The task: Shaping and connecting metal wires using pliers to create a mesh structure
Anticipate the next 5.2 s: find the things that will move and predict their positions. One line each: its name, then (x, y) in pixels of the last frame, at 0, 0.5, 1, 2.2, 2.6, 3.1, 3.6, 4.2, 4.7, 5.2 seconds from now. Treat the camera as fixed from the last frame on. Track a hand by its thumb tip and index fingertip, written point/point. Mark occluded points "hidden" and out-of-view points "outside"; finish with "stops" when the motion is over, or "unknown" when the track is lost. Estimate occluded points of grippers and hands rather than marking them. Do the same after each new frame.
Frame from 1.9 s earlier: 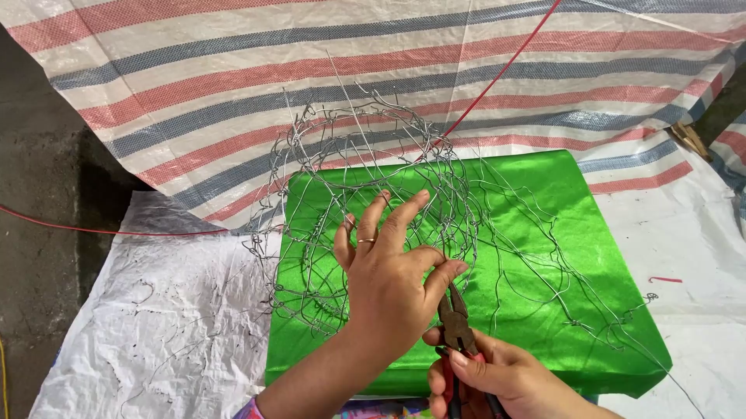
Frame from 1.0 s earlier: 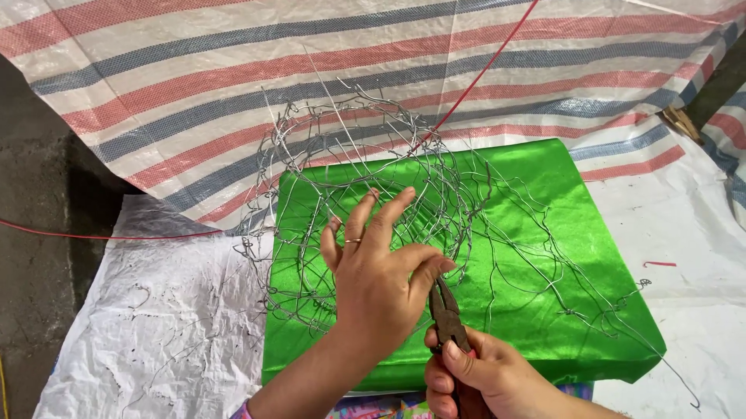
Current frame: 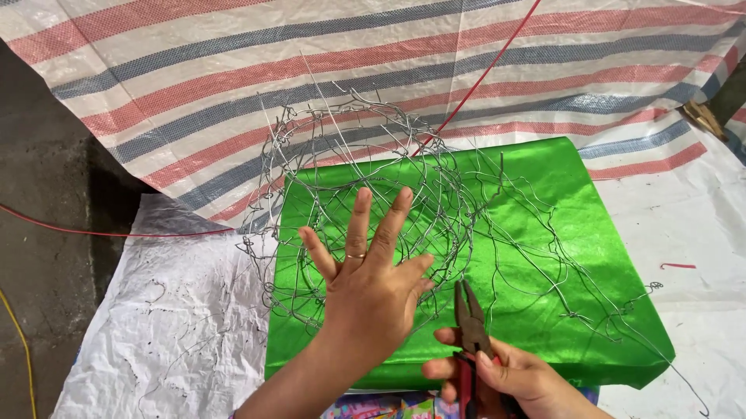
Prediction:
wire mesh basket frame: (366, 216) (360, 218) (361, 223) (355, 227) (356, 227) (355, 228) (353, 226) (357, 228) stops
pliers with red and black handles: (476, 355) (487, 353) (452, 347) (451, 339) (451, 342) (441, 340) (475, 353) (506, 260) (481, 261) (476, 268)
left hand: (428, 277)/(427, 261) (465, 264)/(453, 230) (467, 242)/(467, 232) (465, 243)/(464, 233) (468, 246)/(469, 236) (450, 230)/(449, 235) (451, 248)/(451, 219) (445, 284)/(453, 267) (430, 293)/(446, 283) (430, 302)/(445, 293)
right hand: (480, 361)/(439, 338) (490, 367)/(455, 334) (461, 355)/(415, 337) (464, 345)/(419, 328) (449, 350)/(422, 332) (433, 343)/(415, 325) (476, 376)/(439, 341) (503, 273)/(484, 235) (472, 266)/(460, 239) (472, 268)/(453, 244)

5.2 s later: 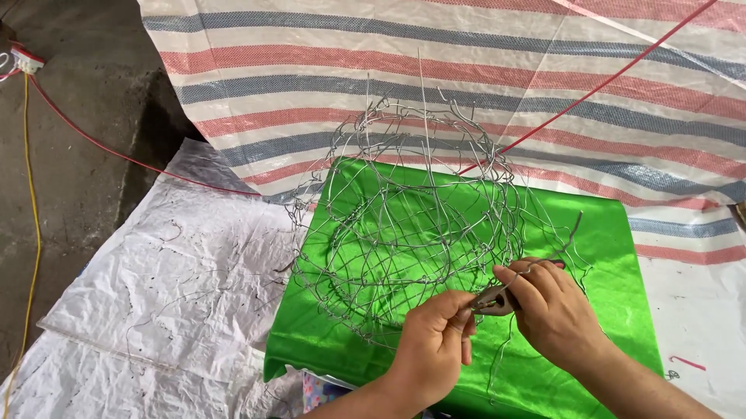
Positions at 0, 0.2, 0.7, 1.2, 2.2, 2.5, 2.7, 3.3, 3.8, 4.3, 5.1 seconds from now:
wire mesh basket frame: (408, 227) (406, 226) (410, 227) (405, 225) (424, 220) (433, 217) (429, 217) (414, 201) (405, 200) (406, 208) (399, 225)
pliers with red and black handles: (515, 296) (515, 295) (518, 297) (523, 306) (553, 336) (534, 340) (525, 342) (533, 339) (525, 349) stops
left hand: (466, 314)/(485, 310) (465, 314)/(484, 312) (467, 318)/(486, 314) (473, 314)/(484, 311) (492, 261)/(479, 238) (488, 252)/(480, 245) (474, 252)/(474, 238) (443, 220)/(430, 224) (430, 215)/(423, 212) (433, 234)/(427, 232) (449, 270)/(442, 274)
right hand: (509, 295)/(500, 265) (511, 296)/(501, 265) (515, 302)/(502, 268) (520, 314)/(507, 275) (541, 352)/(539, 326) (521, 359)/(508, 326) (514, 360)/(504, 333) (529, 352)/(529, 328) (517, 368)/(518, 330) (500, 396)/(507, 348) (452, 216)/(447, 201)

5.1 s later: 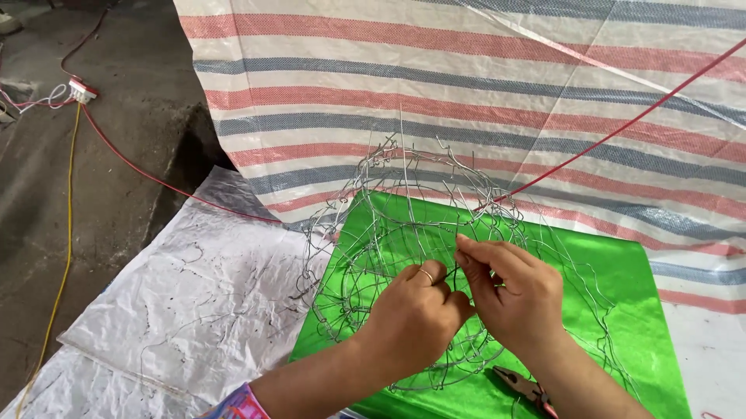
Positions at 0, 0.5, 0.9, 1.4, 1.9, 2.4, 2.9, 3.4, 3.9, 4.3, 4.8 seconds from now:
wire mesh basket frame: (414, 262) (412, 266) (422, 254) (426, 262) (432, 256) (431, 258) stops
left hand: (461, 308)/(454, 312) (457, 309)/(452, 314) (458, 353)/(447, 349) (470, 356)/(470, 326) (471, 346)/(475, 330) (469, 351)/(470, 351) (471, 343)/(461, 353) (465, 340)/(448, 358) (468, 359)/(470, 357) (473, 369)/(475, 355) (460, 358)/(463, 351)
right hand: (465, 256)/(460, 242) (458, 247)/(463, 237) (505, 284)/(539, 266) (517, 312)/(539, 303) (554, 355)/(557, 353) (478, 269)/(474, 256) (470, 252)/(463, 243) (480, 274)/(446, 262) (462, 291)/(472, 278) (461, 325)/(465, 313) (463, 302)/(461, 303)

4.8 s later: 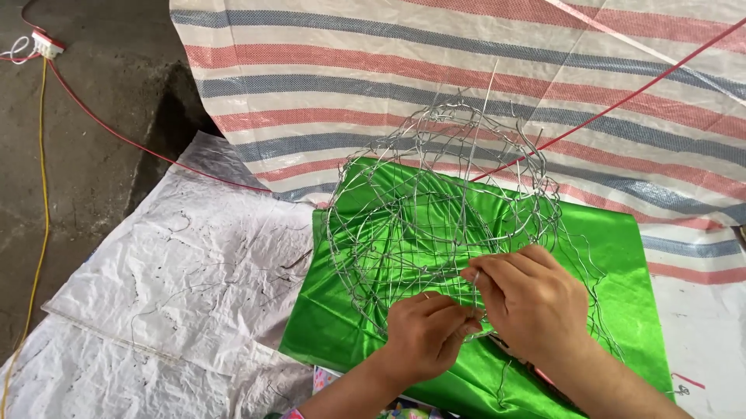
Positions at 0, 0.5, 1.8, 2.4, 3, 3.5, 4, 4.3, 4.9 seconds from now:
wire mesh basket frame: (441, 225) (434, 225) (438, 221) (450, 221) (458, 221) stops
left hand: (474, 321)/(477, 314) (465, 306)/(467, 305) (461, 297)/(460, 296) (467, 283)/(475, 285) (472, 284)/(475, 290) (464, 274)/(467, 300) (453, 268)/(446, 302) (460, 303)/(469, 283) (473, 288)/(469, 288)
right hand: (477, 267)/(475, 268) (465, 267)/(456, 252) (470, 298)/(465, 285) (479, 335)/(477, 329) (473, 311)/(463, 283) (482, 301)/(474, 276) (474, 322)/(458, 285) (475, 316)/(475, 315) (476, 313)/(476, 319)

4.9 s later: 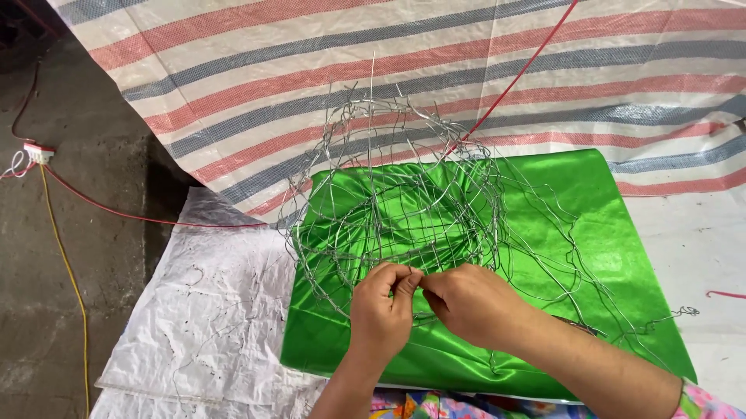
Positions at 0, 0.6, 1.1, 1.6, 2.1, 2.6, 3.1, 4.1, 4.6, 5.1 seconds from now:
wire mesh basket frame: (394, 215) (398, 215) (398, 217) (403, 219) (402, 221) (399, 224) (408, 229) (407, 222) (397, 223) (399, 221)
left hand: (418, 275)/(417, 276) (423, 271)/(430, 274) (411, 287)/(396, 248) (427, 287)/(415, 261) (448, 290)/(418, 256) (423, 263)/(416, 274) (421, 263)/(413, 281) (432, 279)/(416, 259) (410, 324)/(399, 302) (417, 311)/(420, 300)
right hand: (435, 297)/(437, 303) (438, 306)/(435, 314) (434, 300)/(422, 281) (431, 286)/(433, 285) (417, 244)/(415, 241) (418, 226)/(422, 225) (421, 237)/(418, 231) (421, 225)/(420, 227) (432, 239)/(421, 223) (416, 302)/(418, 259)

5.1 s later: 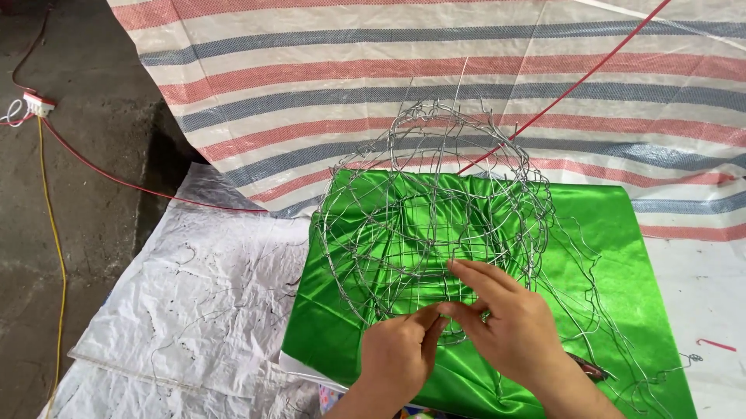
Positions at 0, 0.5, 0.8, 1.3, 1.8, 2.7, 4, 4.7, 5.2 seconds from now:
wire mesh basket frame: (434, 225) (433, 230) (438, 232) (433, 229) (430, 230) (433, 233) (433, 239) (423, 237) (433, 237)
left hand: (440, 320)/(444, 309) (446, 328)/(440, 320) (457, 282)/(438, 248) (464, 255)/(436, 197) (453, 241)/(451, 218) (479, 269)/(446, 252) (472, 288)/(458, 253) (467, 270)/(438, 260) (471, 274)/(442, 260)
right hand: (444, 311)/(450, 266) (440, 302)/(447, 264) (486, 238)/(473, 213) (463, 216)/(462, 189) (479, 210)/(465, 189) (474, 208)/(479, 207) (467, 233)/(463, 232) (469, 268)/(450, 208) (464, 267)/(459, 255)

